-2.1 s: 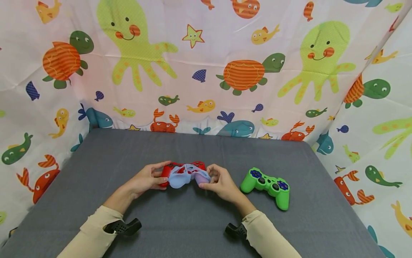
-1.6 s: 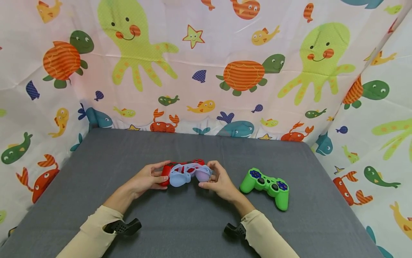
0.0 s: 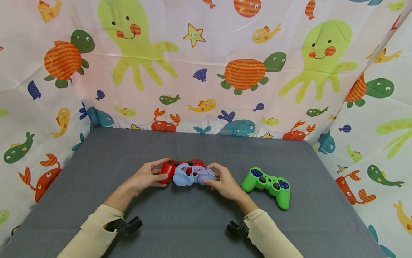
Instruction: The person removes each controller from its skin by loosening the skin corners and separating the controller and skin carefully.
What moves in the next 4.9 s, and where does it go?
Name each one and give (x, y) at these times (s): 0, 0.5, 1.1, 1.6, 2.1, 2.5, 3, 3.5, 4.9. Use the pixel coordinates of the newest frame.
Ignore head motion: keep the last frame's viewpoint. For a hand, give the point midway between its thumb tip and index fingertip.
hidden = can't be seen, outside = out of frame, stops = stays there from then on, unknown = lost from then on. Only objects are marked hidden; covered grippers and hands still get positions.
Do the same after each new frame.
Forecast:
red game controller: (183, 168) (183, 168) (181, 167) (178, 164) (166, 155) (155, 149) (147, 150) (138, 155) (133, 158)
translucent pale blue controller skin: (193, 175) (196, 178) (199, 185) stops
left hand: (172, 166) (171, 166) (170, 165) (166, 162) (153, 152) (142, 148) (134, 147) (127, 150) unknown
right hand: (206, 176) (210, 178) (212, 184) stops

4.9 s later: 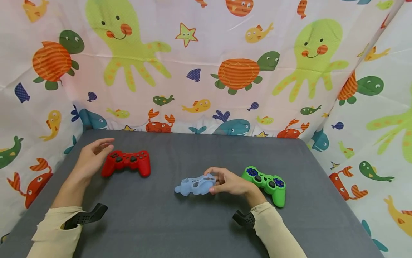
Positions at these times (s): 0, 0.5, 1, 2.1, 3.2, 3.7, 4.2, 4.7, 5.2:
translucent pale blue controller skin: (196, 185) (195, 182) (195, 176) (187, 166) (188, 166) (189, 166) (192, 168) (188, 168) (187, 168)
right hand: (208, 184) (205, 176) (204, 164) (210, 167) (211, 164) (210, 160) (212, 158) (207, 165) (206, 162)

